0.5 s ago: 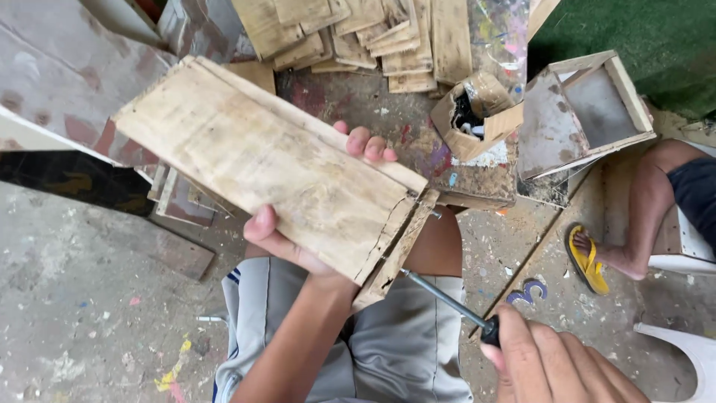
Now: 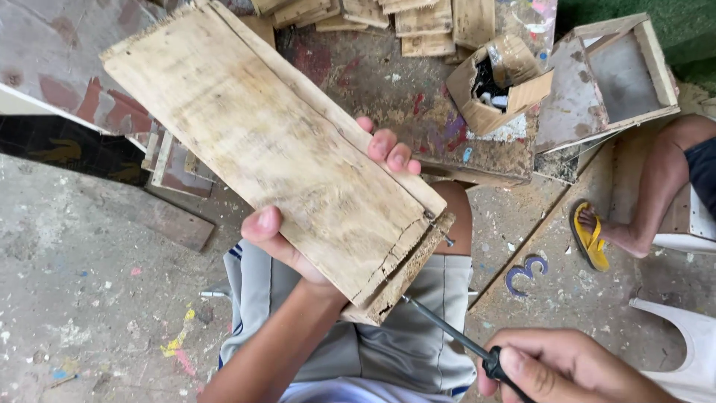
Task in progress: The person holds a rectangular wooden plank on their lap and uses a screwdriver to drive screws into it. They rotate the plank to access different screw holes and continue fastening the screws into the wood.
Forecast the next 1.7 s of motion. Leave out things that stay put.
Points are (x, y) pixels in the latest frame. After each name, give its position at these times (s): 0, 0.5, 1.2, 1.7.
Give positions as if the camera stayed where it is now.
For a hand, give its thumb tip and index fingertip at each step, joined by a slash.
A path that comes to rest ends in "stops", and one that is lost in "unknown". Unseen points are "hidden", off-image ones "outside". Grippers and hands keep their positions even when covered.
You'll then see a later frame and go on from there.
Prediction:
rectangular wooden plank assembly: (277, 159) (269, 139) (246, 139) (231, 148)
black-handled screwdriver: (479, 351) (492, 317) (495, 311) (490, 310)
left hand: (266, 212)/(364, 125) (278, 198)/(358, 109) (262, 200)/(350, 107) (249, 191)/(327, 90)
right hand: (502, 352)/(485, 389) (508, 328)/(519, 308) (511, 321)/(525, 294) (502, 329)/(500, 292)

